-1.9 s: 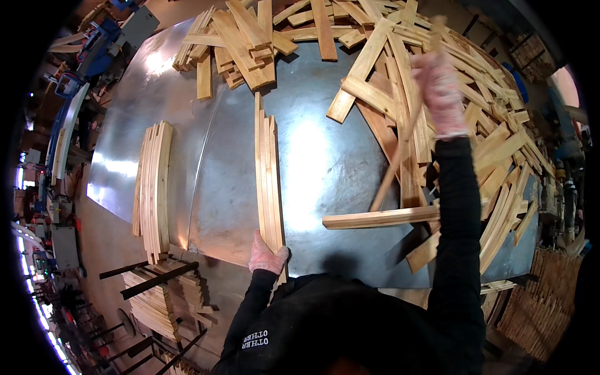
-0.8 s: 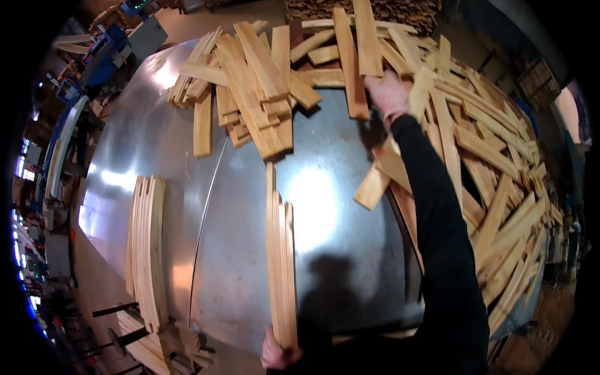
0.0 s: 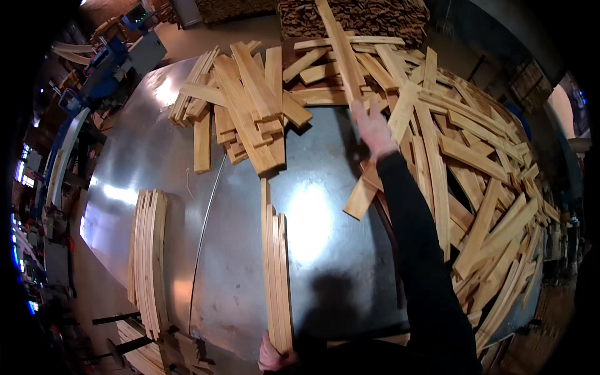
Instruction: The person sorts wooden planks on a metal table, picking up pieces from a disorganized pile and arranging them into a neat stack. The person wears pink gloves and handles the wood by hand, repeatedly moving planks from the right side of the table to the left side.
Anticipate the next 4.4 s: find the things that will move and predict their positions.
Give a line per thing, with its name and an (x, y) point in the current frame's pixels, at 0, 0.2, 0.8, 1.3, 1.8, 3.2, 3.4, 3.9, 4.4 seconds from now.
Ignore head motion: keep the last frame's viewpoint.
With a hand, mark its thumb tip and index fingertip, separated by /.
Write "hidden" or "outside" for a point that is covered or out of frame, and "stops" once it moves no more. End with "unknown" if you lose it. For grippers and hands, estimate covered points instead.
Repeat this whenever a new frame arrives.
bundle of pale wooden slats: (277, 277) (275, 280) (274, 296) (275, 294) (265, 316) (286, 300) (275, 316) (262, 295) (257, 295)
orange-brown wooden plank: (343, 56) (321, 72) hidden hidden hidden hidden hidden hidden hidden
small bunch of curved planks: (390, 344) (390, 344) (351, 312) (298, 314) (324, 309) (303, 329) stops
curved tan wooden plank: hidden hidden hidden hidden hidden (366, 292) (366, 292) (366, 292) (372, 279)
reddish bark-edged planks: hidden hidden hidden hidden hidden (303, 292) (315, 302) (249, 160) hidden
left hand: (292, 351)/(268, 331) (294, 351)/(264, 334) (286, 346)/(264, 327) (285, 344)/(270, 323) (263, 351)/(267, 330) (305, 344)/(300, 328) (287, 353)/(297, 336) (287, 347)/(286, 334) (283, 347)/(279, 336)
right hand: (355, 106)/(369, 103) (333, 230)/(340, 197) (344, 272)/(351, 265) (301, 282)/(313, 262) (327, 293)/(351, 266) (303, 341)/(310, 315) (332, 341)/(313, 331) (264, 153)/(271, 149) (370, 291)/(394, 263)

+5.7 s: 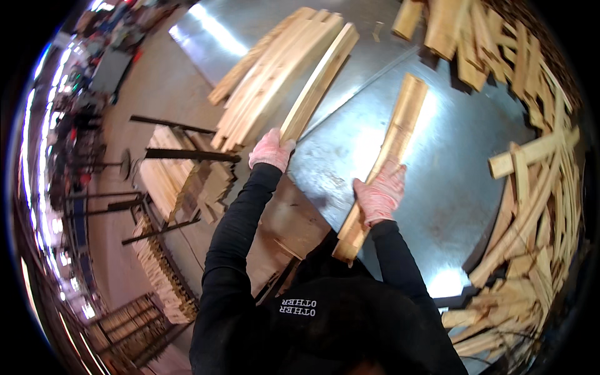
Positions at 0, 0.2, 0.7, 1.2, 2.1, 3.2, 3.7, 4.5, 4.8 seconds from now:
bundle of pale wooden slats: (314, 89) (244, 57) (256, 54) (239, 50) stops
small bunch of curved planks: (386, 167) (392, 164) (358, 136) (284, 89) hidden hidden hidden hidden hidden
row of curved slats on edge: (272, 77) (272, 77) (272, 77) (269, 76) (286, 82) stops
straight golden wooden plank: hidden hidden hidden hidden hidden hidden (487, 241) (435, 187) (454, 138)
bunch of long curved planks: hidden hidden hidden hidden (487, 347) (480, 343) (502, 285) (467, 222) (465, 235)
left hand: (289, 141)/(274, 131) (233, 107)/(224, 99) (245, 93)/(236, 85) (247, 83)/(242, 66) (478, 269)/(467, 265) (476, 340)/(479, 314) (482, 253)/(477, 234) (407, 224)/(421, 218) (434, 188)/(442, 177)
right hand: (363, 182)/(397, 160) (377, 183)/(406, 160) (343, 150)/(374, 131) (275, 99)/(290, 98) (463, 316)/(478, 326) (461, 340)/(464, 330) (475, 283)/(484, 265) (438, 230)/(471, 230) (430, 248)/(467, 245)

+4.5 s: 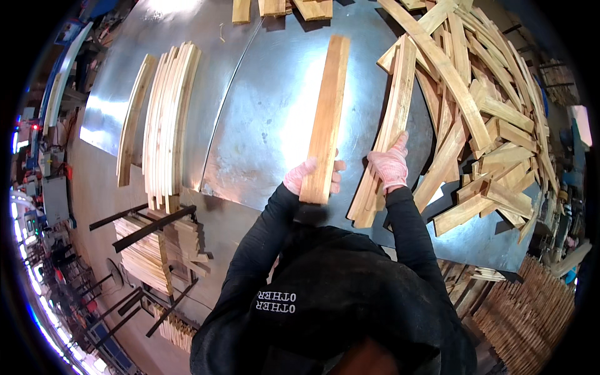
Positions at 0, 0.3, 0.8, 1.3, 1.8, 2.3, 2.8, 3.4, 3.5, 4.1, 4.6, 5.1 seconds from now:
straight golden wooden plank: (326, 120) (307, 68) outside hidden hidden hidden hidden hidden hidden hidden hidden hidden
bunch of long curved planks: (389, 131) (396, 143) (409, 145) (462, 73) (438, 122) (422, 118) (352, 135) (342, 121) (341, 121) (314, 128) (298, 136) (272, 125)
straight golden wooden plank: hidden hidden (376, 154) (366, 149) (356, 88) outside hidden hidden hidden hidden hidden hidden
long arched wooden plank: hidden hidden hidden hidden hidden hidden (400, 67) (400, 67) (400, 67) (414, 82) (386, 141) (294, 115)
left hand: (320, 168)/(338, 155) (311, 121)/(324, 107) (377, 166)/(352, 131) (344, 176)/(364, 159) (350, 125)/(355, 107) (386, 117)/(389, 121) (344, 187)/(347, 174) (343, 193)/(306, 161) (346, 192)/(305, 160) (306, 189)/(289, 166) (301, 199)/(273, 177) (260, 173)/(263, 171)
right hand: (373, 156)/(408, 137) (378, 177)/(413, 153) (398, 168)/(397, 147) (465, 133)/(484, 109) (443, 190)/(419, 173) (408, 155)/(401, 136) (387, 157)/(420, 141) (341, 137)/(350, 117) (387, 100)/(393, 75) (411, 61)/(404, 73) (372, 146)/(372, 138) (270, 149)/(284, 133)

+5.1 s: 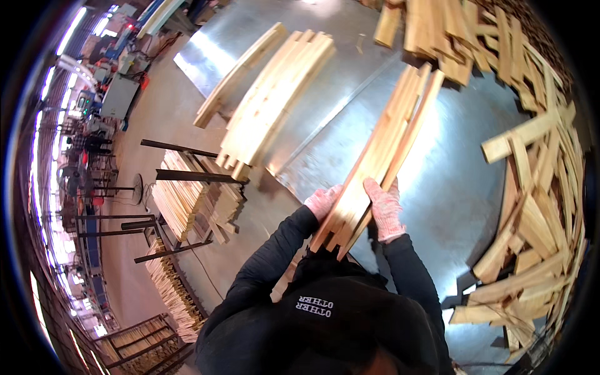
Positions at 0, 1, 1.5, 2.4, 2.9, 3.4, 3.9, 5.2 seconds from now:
bundle of pale wooden slats: (236, 73) (238, 78) (271, 83) hidden hidden hidden hidden hidden
row of curved slats on edge: (270, 98) (270, 98) (294, 101) (280, 91) stops
bunch of long curved planks: (377, 159) (310, 111) (303, 96) hidden hidden hidden hidden hidden
reddish wooden plank: hidden hidden hidden hidden (550, 248) (520, 205) (427, 220) (443, 196)
knotty yellow wooden plank: hidden hidden hidden hidden hidden (531, 234) (498, 246) (466, 216)
left hand: (342, 194)/(343, 193) (229, 106)/(229, 103) (261, 125)/(251, 109) (380, 166)/(389, 141) (513, 272)/(523, 253) (493, 242)/(507, 195) (414, 220)/(425, 232) (424, 225)/(425, 224)
right hand: (366, 180)/(381, 170) (282, 137)/(314, 133) (266, 92)/(292, 89) (486, 278)/(499, 294) (530, 290)/(540, 297) (508, 263)/(525, 260) (449, 257)/(459, 233) (448, 247)/(477, 245)

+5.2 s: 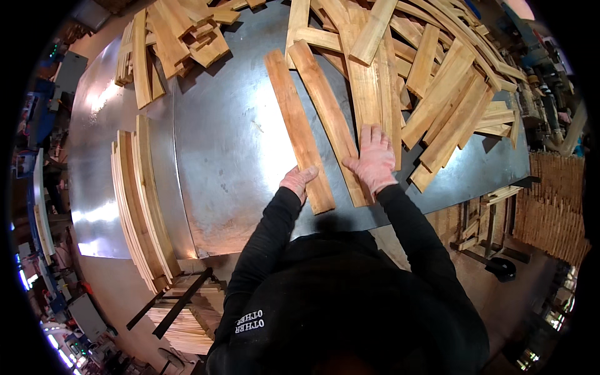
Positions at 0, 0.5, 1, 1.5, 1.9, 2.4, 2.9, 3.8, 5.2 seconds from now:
reddish wooden plank: (299, 131) (292, 140) (281, 147) (274, 136) (289, 116) (296, 135) (298, 127) hidden hidden
knotty yellow wooden plank: (332, 120) (288, 151) (271, 154) (267, 147) (289, 132) hidden hidden hidden hidden
short tan wooden plank: hidden hidden (330, 150) outside hidden hidden hidden hidden hidden
pale wooden plank: (374, 28) (374, 28) (374, 28) (392, 9) (305, 114) (282, 150) (280, 132) hidden hidden
bunch of wide curved planks: (373, 80) (373, 80) (373, 80) (373, 80) (373, 80) (382, 87) (378, 82) (368, 91) (234, 163)
left hand: (310, 166)/(313, 162) (296, 178)/(296, 174) (293, 194)/(280, 194) (295, 193)/(282, 190) (305, 169)/(308, 171) (314, 173)/(308, 173) (312, 173)/(307, 168) (262, 182)/(250, 184) (260, 227)/(221, 220)
right hand: (345, 155)/(366, 125) (301, 185)/(298, 166) (382, 212)/(378, 188) (366, 29)/(398, 16) (327, 171)/(340, 144) (386, 113)/(397, 107) (362, 130)/(378, 107) (384, 124)/(353, 126) (292, 169)/(299, 155)

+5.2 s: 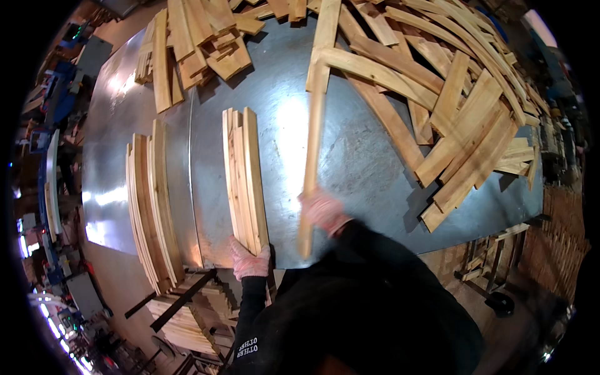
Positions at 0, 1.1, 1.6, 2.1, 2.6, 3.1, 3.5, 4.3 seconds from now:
row of curved slats on edge: (152, 208) (152, 208) (152, 208) (152, 208) (152, 208) (152, 208) (169, 211) (158, 223)
bunch of wide curved planks: (245, 183) (246, 224) (197, 207) (200, 212) (263, 155) (195, 214) stops
curved yellow wooden plank: hidden hidden hidden hidden (197, 225) (149, 208) (151, 208) (152, 228)
left hand: (266, 248)/(228, 237) (237, 265)/(247, 245) (208, 256)/(201, 252) (186, 277)/(166, 265) (201, 220)/(195, 206) (157, 216)/(139, 212) (158, 221)/(134, 214) (183, 294)/(182, 298)
right hand: (303, 196)/(311, 181) (270, 221)/(265, 217) (206, 235)/(223, 207) (204, 239)/(213, 228) (306, 209)/(304, 204) (194, 241)/(203, 223) (164, 143)/(162, 126) (136, 143)/(142, 116)

